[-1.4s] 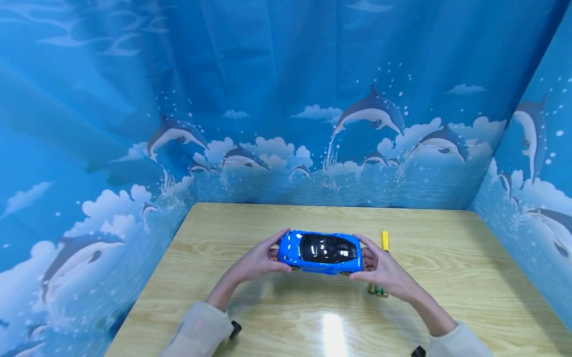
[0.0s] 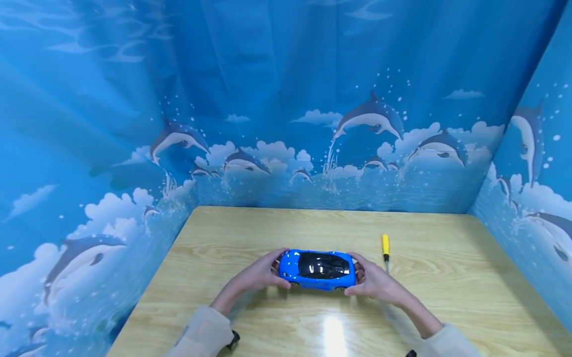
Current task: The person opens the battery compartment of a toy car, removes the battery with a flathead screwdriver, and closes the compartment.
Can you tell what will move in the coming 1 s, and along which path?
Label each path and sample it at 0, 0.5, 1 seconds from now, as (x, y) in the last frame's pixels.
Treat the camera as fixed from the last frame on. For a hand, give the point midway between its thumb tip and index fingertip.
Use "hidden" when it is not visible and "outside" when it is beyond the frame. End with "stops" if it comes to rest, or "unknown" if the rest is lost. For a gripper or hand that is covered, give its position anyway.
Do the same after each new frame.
right hand: (346, 273) (342, 279) (340, 282)

